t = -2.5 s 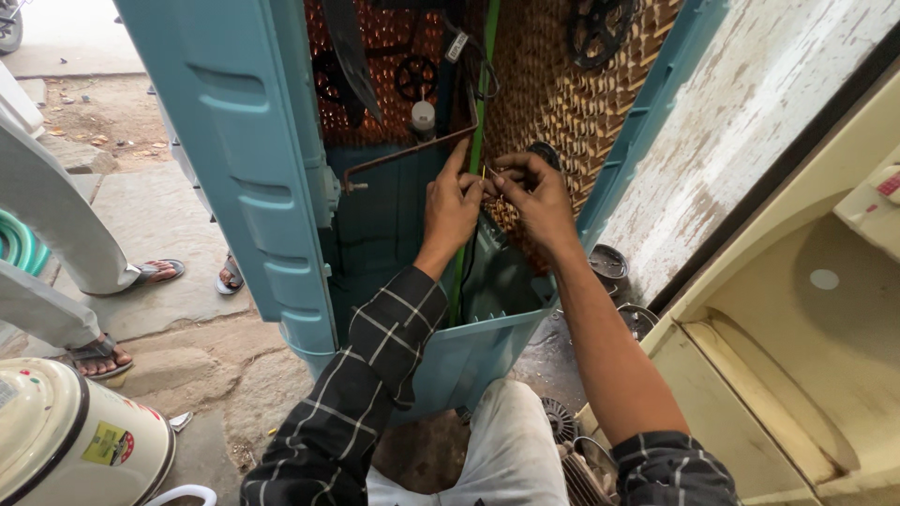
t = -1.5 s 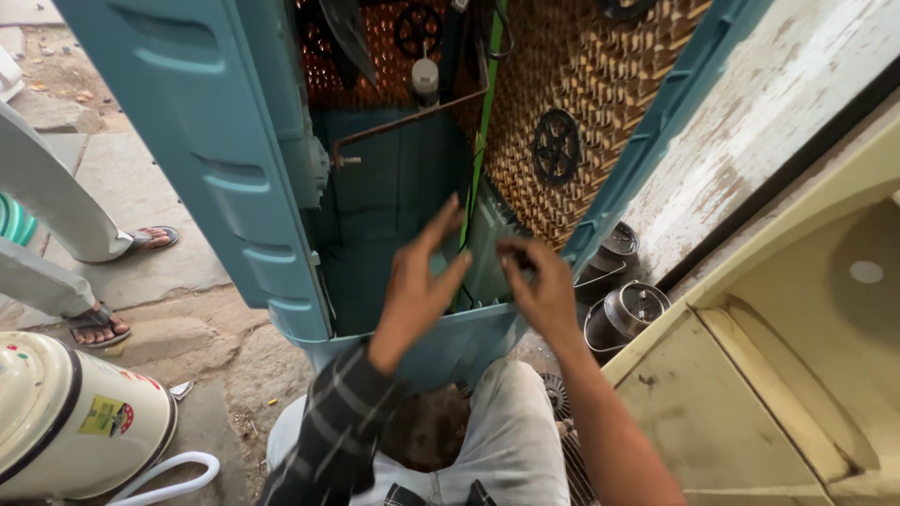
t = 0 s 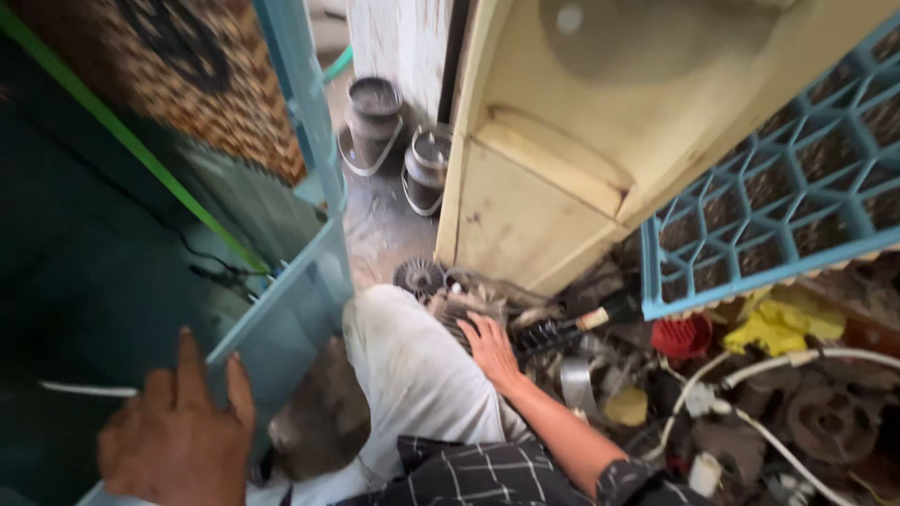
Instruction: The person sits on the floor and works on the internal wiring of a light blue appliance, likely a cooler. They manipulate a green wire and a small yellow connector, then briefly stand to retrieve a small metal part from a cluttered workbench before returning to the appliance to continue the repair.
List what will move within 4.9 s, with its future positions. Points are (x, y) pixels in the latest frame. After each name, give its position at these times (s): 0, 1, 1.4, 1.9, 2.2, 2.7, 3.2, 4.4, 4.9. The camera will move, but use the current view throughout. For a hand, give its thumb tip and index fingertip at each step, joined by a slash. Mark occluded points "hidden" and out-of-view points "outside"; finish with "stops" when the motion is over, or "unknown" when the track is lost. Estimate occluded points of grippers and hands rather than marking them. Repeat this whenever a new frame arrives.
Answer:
right hand: (459, 344)/(459, 315) (431, 311)/(410, 287) unknown

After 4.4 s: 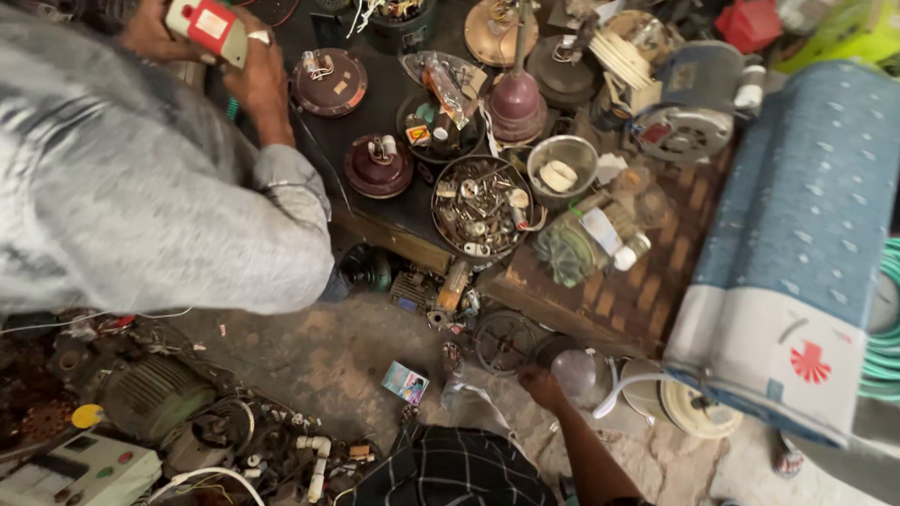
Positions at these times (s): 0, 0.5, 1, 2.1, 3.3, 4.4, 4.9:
small black tape roll: hidden hidden hidden (425, 199) (394, 479) (425, 461) (458, 474)
right hand: (506, 375)/(507, 368) (492, 336)/(492, 330) (413, 189)/(414, 182) (403, 204)/(415, 190) (406, 504)/(398, 472) (444, 458)/(440, 458) (477, 474)/(475, 474)

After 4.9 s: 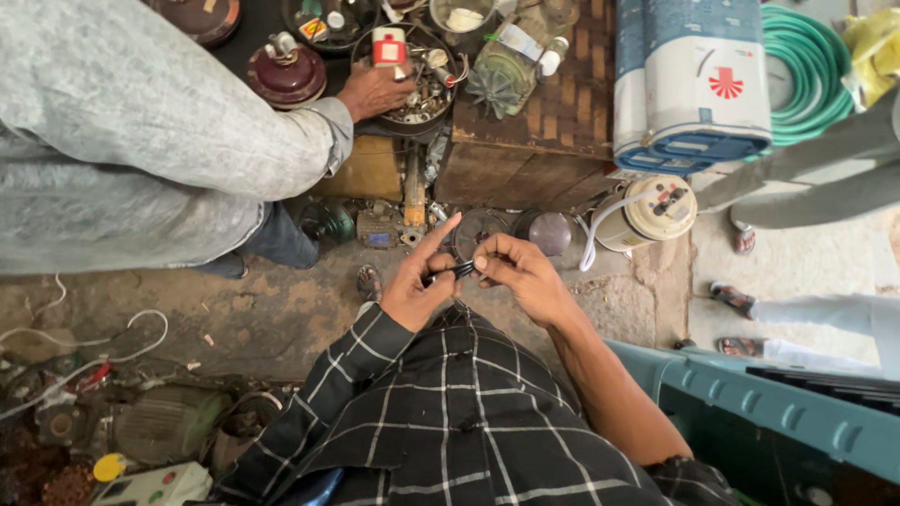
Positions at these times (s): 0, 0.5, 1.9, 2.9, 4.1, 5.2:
small black tape roll: (463, 268) (510, 273) (555, 405) outside (583, 495) hidden
left hand: (447, 283)/(455, 217) (484, 278)/(522, 203) (538, 399)/(628, 408) outside (629, 494)/(662, 500) (646, 461)/(672, 455)
right hand: (479, 263)/(477, 267) (539, 269)/(529, 261) (535, 398)/(541, 397) outside (582, 495)/(582, 491) (522, 469)/(537, 485)

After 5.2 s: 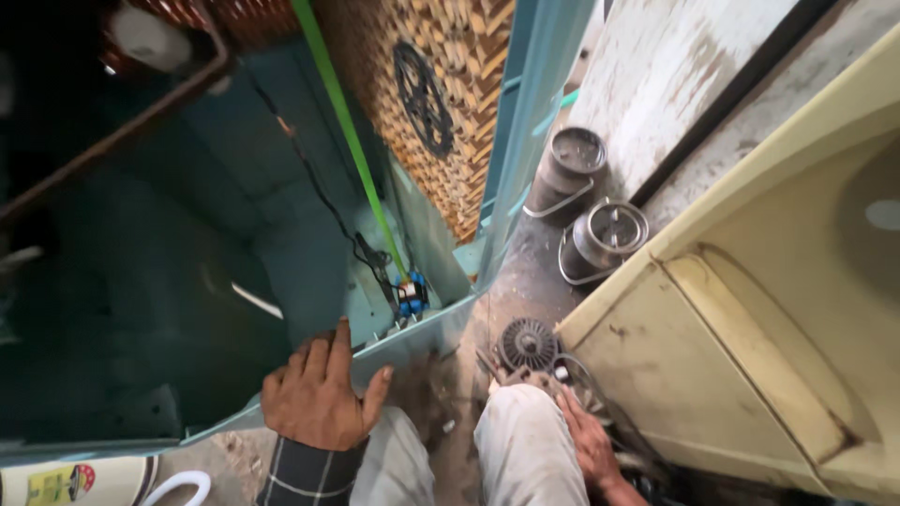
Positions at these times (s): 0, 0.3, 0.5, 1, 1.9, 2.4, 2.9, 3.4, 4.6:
black wire with stripped copper ends: (312, 176) (312, 176) (312, 176) (328, 177) (299, 190) (299, 186) (297, 176) (285, 177) (283, 199)
left hand: (387, 359)/(341, 318) (378, 332)/(336, 289) (325, 218)/(277, 166) (326, 118)/(297, 58) (290, 126)/(265, 66) (274, 110)/(270, 63) (279, 117)/(253, 57) (289, 121)/(242, 47) (288, 128)/(239, 45)
right hand: (558, 433)/(560, 391) (559, 425)/(559, 380) (561, 423)/(561, 387) (554, 419)/(557, 387) (504, 345)/(514, 332) (377, 244)/(389, 234) (305, 105)/(316, 89) (302, 87)/(312, 60) (282, 136)/(254, 96)

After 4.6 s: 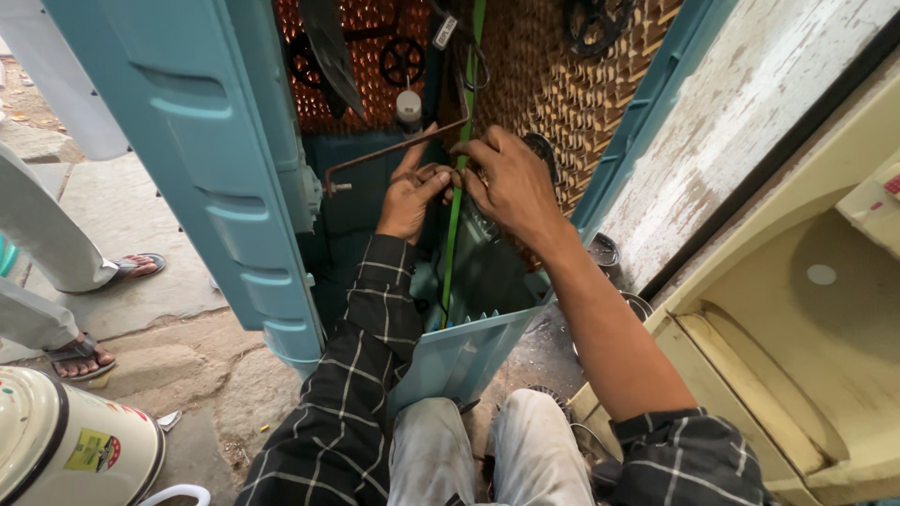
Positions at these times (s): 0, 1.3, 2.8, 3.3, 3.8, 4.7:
left hand: (449, 173)/(432, 125) (469, 179)/(449, 130) (465, 176)/(447, 125) (461, 174)/(442, 123) (462, 175)/(445, 128) (453, 172)/(439, 133)
right hand: (464, 171)/(460, 147) (492, 178)/(487, 183) (483, 184)/(474, 188) (469, 180)/(470, 167) (472, 177)/(479, 164) (481, 211)/(489, 202)

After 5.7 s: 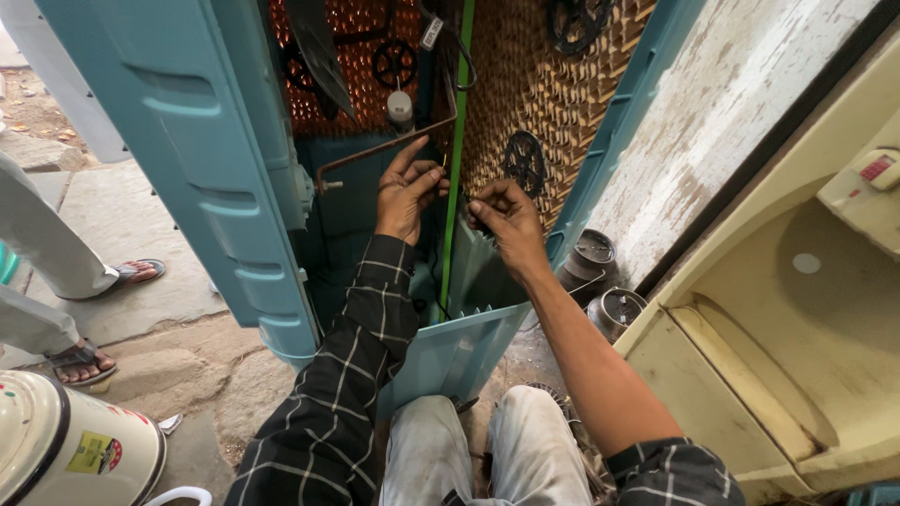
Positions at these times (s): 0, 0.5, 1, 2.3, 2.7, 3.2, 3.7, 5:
left hand: (438, 170)/(426, 135) (438, 168)/(427, 134) (437, 168)/(425, 134) (442, 173)/(417, 133) (448, 171)/(413, 132) (445, 173)/(413, 133) (438, 169)/(403, 135) (443, 169)/(399, 124)
right hand: (475, 205)/(478, 197) (477, 204)/(482, 194) (484, 188)/(474, 203) (451, 173)/(462, 140) (444, 170)/(466, 152) (467, 145)/(472, 133) (446, 167)/(465, 136) (451, 171)/(463, 136)

